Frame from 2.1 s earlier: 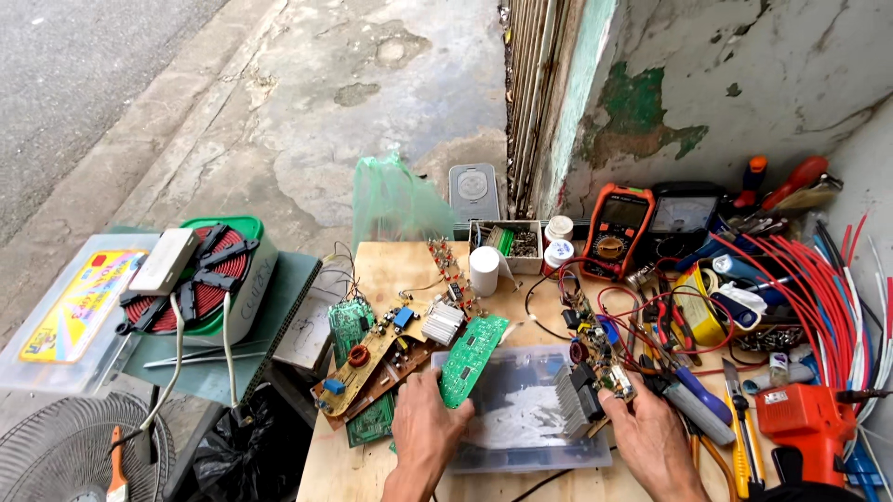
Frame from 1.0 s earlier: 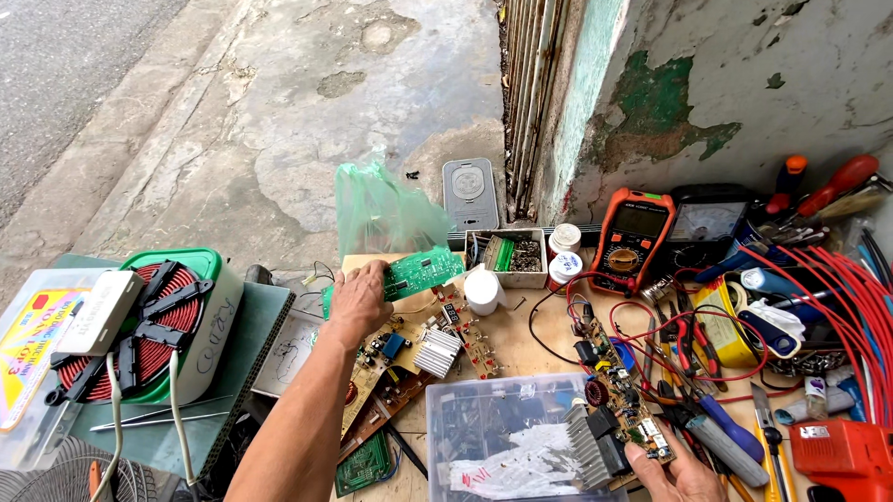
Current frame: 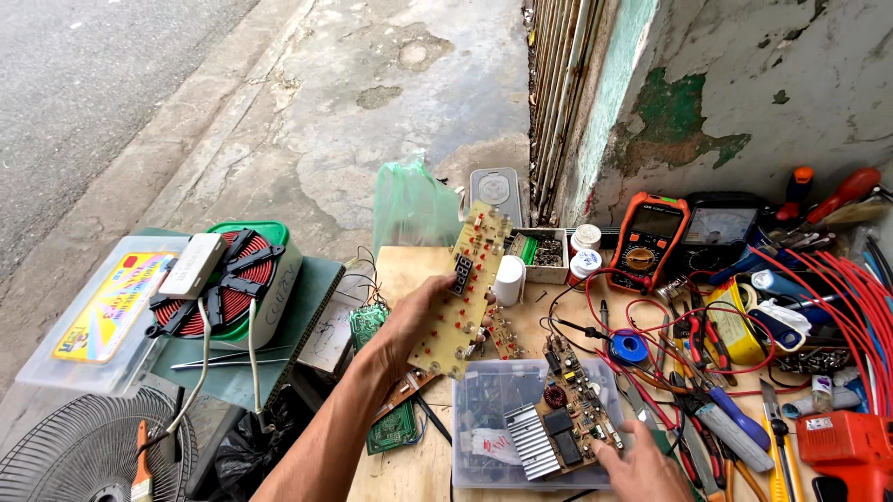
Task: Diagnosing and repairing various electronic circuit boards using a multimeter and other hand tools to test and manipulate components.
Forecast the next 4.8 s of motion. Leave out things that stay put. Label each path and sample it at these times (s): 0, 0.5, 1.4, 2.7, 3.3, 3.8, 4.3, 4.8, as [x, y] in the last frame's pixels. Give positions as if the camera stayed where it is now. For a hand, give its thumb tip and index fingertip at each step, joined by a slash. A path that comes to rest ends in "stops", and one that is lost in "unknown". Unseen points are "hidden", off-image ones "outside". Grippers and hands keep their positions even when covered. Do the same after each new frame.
yellow LED display board with green back: [462, 289] [486, 302] [557, 250] [552, 285] [486, 301] [429, 311] [430, 319] [430, 319]
narrow brown control board: [500, 332] [493, 318] [485, 300] [397, 254] [408, 300] stops
left hand: [453, 277]/[483, 286] [472, 301]/[481, 296] [477, 271]/[465, 283] [391, 272]/[380, 276] [467, 319]/[473, 315] [401, 318]/[399, 292] [541, 487]/[518, 412] [547, 475]/[523, 395]
right hand: [594, 440]/[622, 428] [518, 322]/[503, 336] [588, 267]/[580, 257] [581, 298]/[574, 288] [493, 350]/[477, 325] [612, 381]/[603, 365] [605, 424]/[603, 419] [607, 413]/[602, 407]

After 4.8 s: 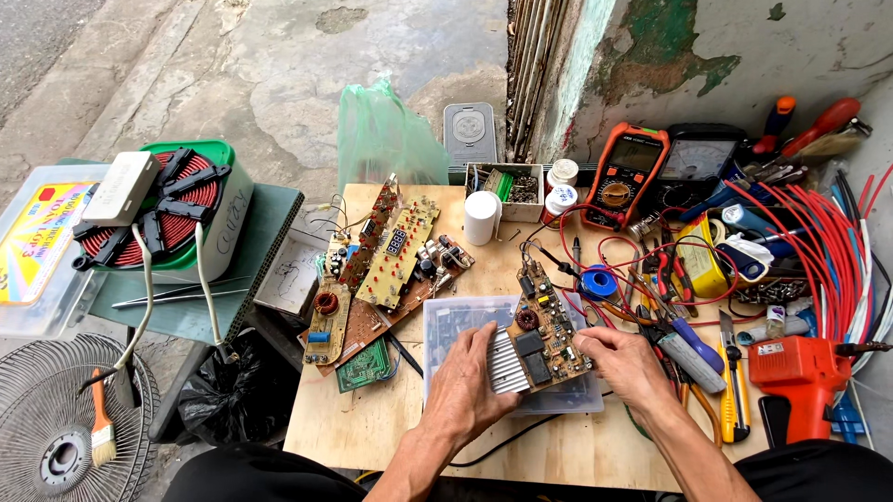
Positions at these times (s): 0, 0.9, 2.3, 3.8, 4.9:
power board with heatsink and green underside: [540, 339] [552, 319] [514, 305] [510, 307] [510, 311]
purple-handled screwdriver: [691, 337] [691, 337] [691, 337] [691, 337] [667, 298]
left hand: [515, 398]/[494, 324] [537, 364]/[511, 316] [458, 323]/[517, 328] [522, 362]/[458, 312] [523, 364]/[455, 317]
right hand: [575, 340]/[570, 335] [608, 302]/[600, 284] [539, 327]/[530, 321] [727, 347]/[726, 324] [672, 285]/[697, 262]

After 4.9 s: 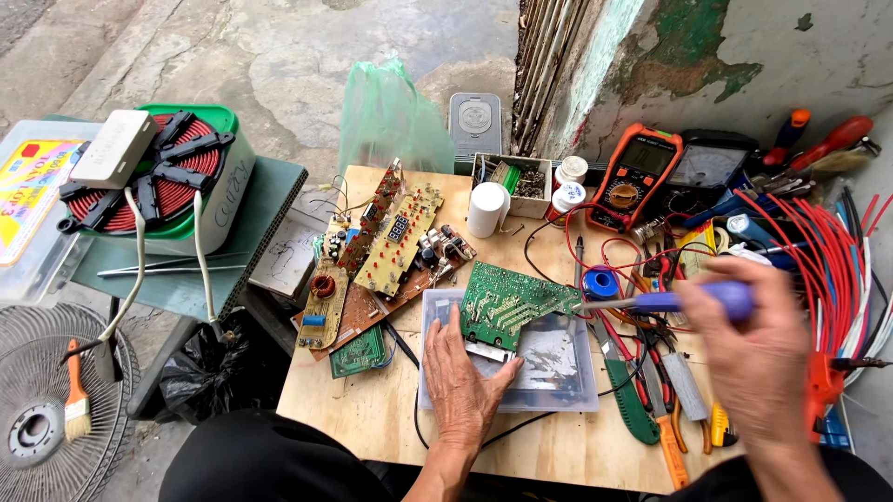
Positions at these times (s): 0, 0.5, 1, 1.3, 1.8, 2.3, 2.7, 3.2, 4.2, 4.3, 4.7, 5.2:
purple-handled screwdriver: [677, 301] [561, 312] [557, 313] [549, 319] [543, 324] [544, 322] [545, 321] [546, 319] [539, 330] [542, 325] stops
left hand: [518, 359]/[453, 308] [516, 360]/[453, 316] [516, 360]/[453, 316] [515, 360]/[453, 316] [514, 360]/[454, 316] [516, 362]/[457, 316] [525, 367]/[456, 315] [536, 343]/[530, 342] [516, 355]/[514, 345] stops
right hand: [681, 289]/[708, 266] [557, 292]/[572, 279] [553, 292]/[567, 282] [543, 313]/[548, 293] [524, 321]/[554, 318] [563, 329]/[543, 344] [533, 332]/[508, 318] [519, 323]/[537, 314] [531, 307]/[524, 299] [555, 335]/[521, 297] [559, 319]/[538, 291] [550, 306]/[542, 297]

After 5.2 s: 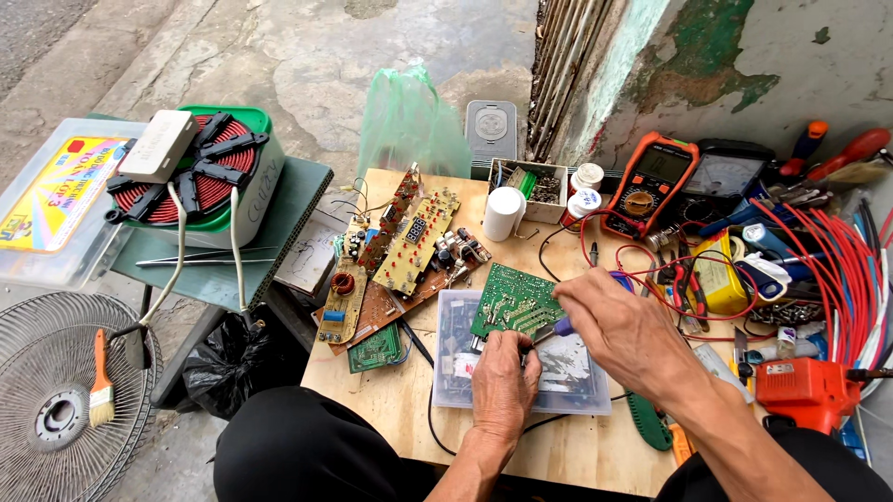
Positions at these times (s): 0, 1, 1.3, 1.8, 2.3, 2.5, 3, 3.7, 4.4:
right hand: [567, 305]/[558, 297] [542, 326]/[523, 300] [545, 320]/[531, 303] [550, 307]/[561, 300] [564, 321]/[548, 300] [550, 316]/[564, 302] [566, 322]/[550, 301] [565, 329]/[540, 304] [585, 319]/[572, 302]

